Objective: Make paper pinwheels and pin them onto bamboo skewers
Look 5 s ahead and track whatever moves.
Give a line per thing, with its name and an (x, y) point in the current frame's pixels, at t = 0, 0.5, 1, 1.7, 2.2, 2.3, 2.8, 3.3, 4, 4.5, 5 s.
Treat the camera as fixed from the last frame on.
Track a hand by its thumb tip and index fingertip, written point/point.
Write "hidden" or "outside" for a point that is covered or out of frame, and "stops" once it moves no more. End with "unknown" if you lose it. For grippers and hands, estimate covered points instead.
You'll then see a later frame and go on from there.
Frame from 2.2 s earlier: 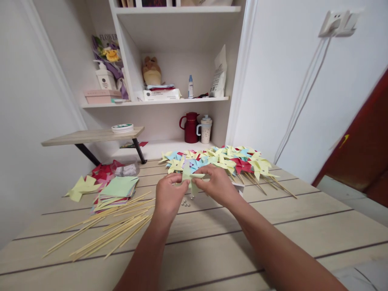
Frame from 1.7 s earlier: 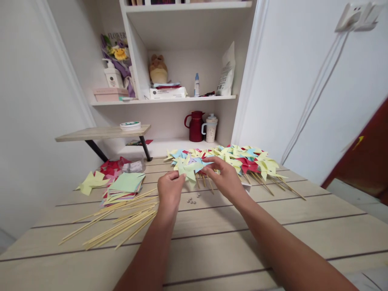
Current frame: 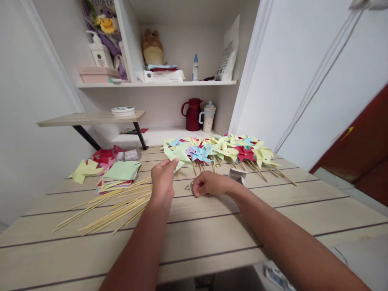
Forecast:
light green paper pinwheel: (178, 154) (178, 155) (178, 154) (179, 154) (176, 156) (173, 157) (173, 160) stops
left hand: (181, 159)/(178, 158) (181, 159)/(179, 158) (181, 159)/(179, 159) (182, 159)/(179, 160) (178, 160)/(175, 161) (176, 161)/(173, 162) (178, 164)/(174, 166) (179, 165)/(176, 167) stops
right hand: (199, 196)/(197, 198) (199, 192)/(198, 195) (198, 191)/(195, 194) (193, 194)/(191, 197) (190, 188)/(189, 193) (193, 190)/(190, 195) (189, 197)/(189, 197) (190, 194)/(191, 194) (192, 201)/(190, 196) stops

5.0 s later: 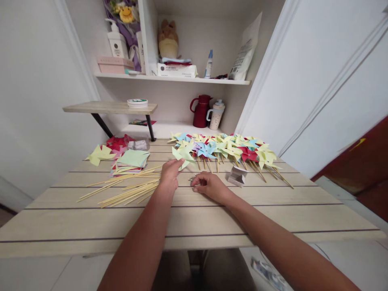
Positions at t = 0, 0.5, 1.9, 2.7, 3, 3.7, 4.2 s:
light green paper pinwheel: (183, 154) (183, 154) (203, 156) (209, 157) stops
left hand: (188, 159)/(184, 160) (188, 159)/(184, 161) (203, 160)/(201, 160) (206, 161)/(205, 162) (208, 162)/(206, 163) stops
right hand: (194, 190)/(193, 188) (195, 189)/(194, 189) (209, 164)/(209, 166) (211, 163)/(210, 166) (211, 162)/(211, 166) (211, 163)/(210, 165) (212, 161)/(214, 162)

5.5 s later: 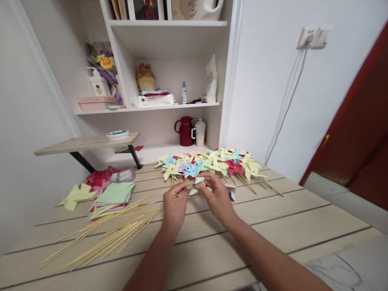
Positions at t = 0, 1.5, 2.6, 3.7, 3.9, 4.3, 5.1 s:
light green paper pinwheel: (195, 184) (194, 180) (198, 180) (193, 182) (193, 182) (196, 182) (201, 191)
left hand: (192, 187)/(193, 183) (194, 187)/(182, 167) (181, 179)/(163, 169) (191, 184)/(187, 179) (193, 185)/(191, 181) (192, 186)/(192, 186) (186, 191)/(197, 188)
right hand: (197, 186)/(198, 179) (195, 183)/(199, 175) (202, 176)/(205, 180) (200, 179)/(200, 181) (200, 181)/(198, 180) (195, 186)/(200, 168) (206, 186)/(203, 184)

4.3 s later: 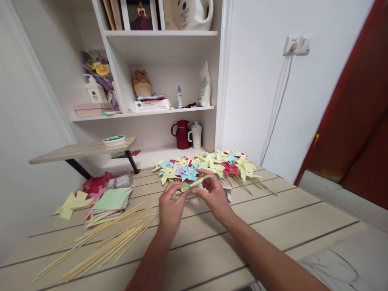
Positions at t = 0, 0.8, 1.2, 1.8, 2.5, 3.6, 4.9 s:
light green paper pinwheel: (193, 185) (197, 194) (196, 195) (199, 194) (194, 193) (194, 194) (188, 199)
left hand: (189, 189)/(188, 189) (183, 195)/(193, 191) (183, 195)/(194, 191) (184, 195)/(193, 191) (115, 231)/(119, 232) (137, 213)/(139, 217) (121, 233)/(122, 234)
right hand: (192, 190)/(196, 172) (202, 189)/(199, 187) (202, 189)/(195, 189) (201, 189)/(195, 190) (197, 191)/(196, 191) (196, 192)/(195, 192) (194, 197)/(193, 196)

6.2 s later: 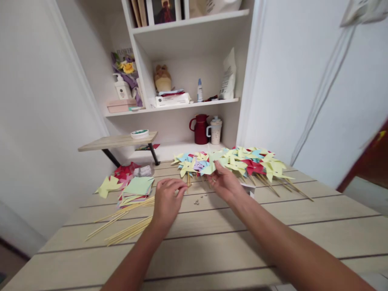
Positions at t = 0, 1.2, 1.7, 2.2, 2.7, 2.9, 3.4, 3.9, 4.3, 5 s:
light green paper pinwheel: (215, 162) (204, 191) (202, 201) (199, 203) (200, 203) (200, 204) (203, 203) stops
bamboo skewer: (182, 188) (170, 199) (170, 199) (175, 199) (194, 193) (193, 194) (187, 192) (188, 191) (200, 194) (201, 196)
left hand: (186, 186)/(188, 189) (194, 190)/(198, 193) (194, 204)/(201, 194) (182, 206)/(191, 192) (182, 205)/(191, 194) (182, 205)/(191, 194) (190, 194)/(195, 193) (190, 191)/(190, 193) (199, 199)/(202, 201) (197, 204)/(203, 205)
right hand: (213, 162)/(216, 164) (209, 186)/(209, 186) (211, 195)/(205, 195) (217, 196)/(206, 198) (216, 198)/(206, 199) (217, 200)/(206, 199) (218, 197)/(209, 198) stops

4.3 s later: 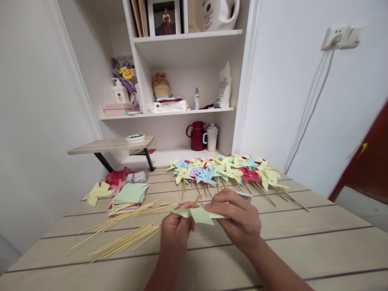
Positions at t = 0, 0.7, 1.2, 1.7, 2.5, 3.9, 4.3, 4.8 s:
bamboo skewer: (195, 202) (196, 205) (199, 206) stops
left hand: (194, 208)/(197, 210) (192, 213)/(198, 215) (189, 218)/(198, 226) (189, 217)/(197, 213) (186, 219)/(195, 207) stops

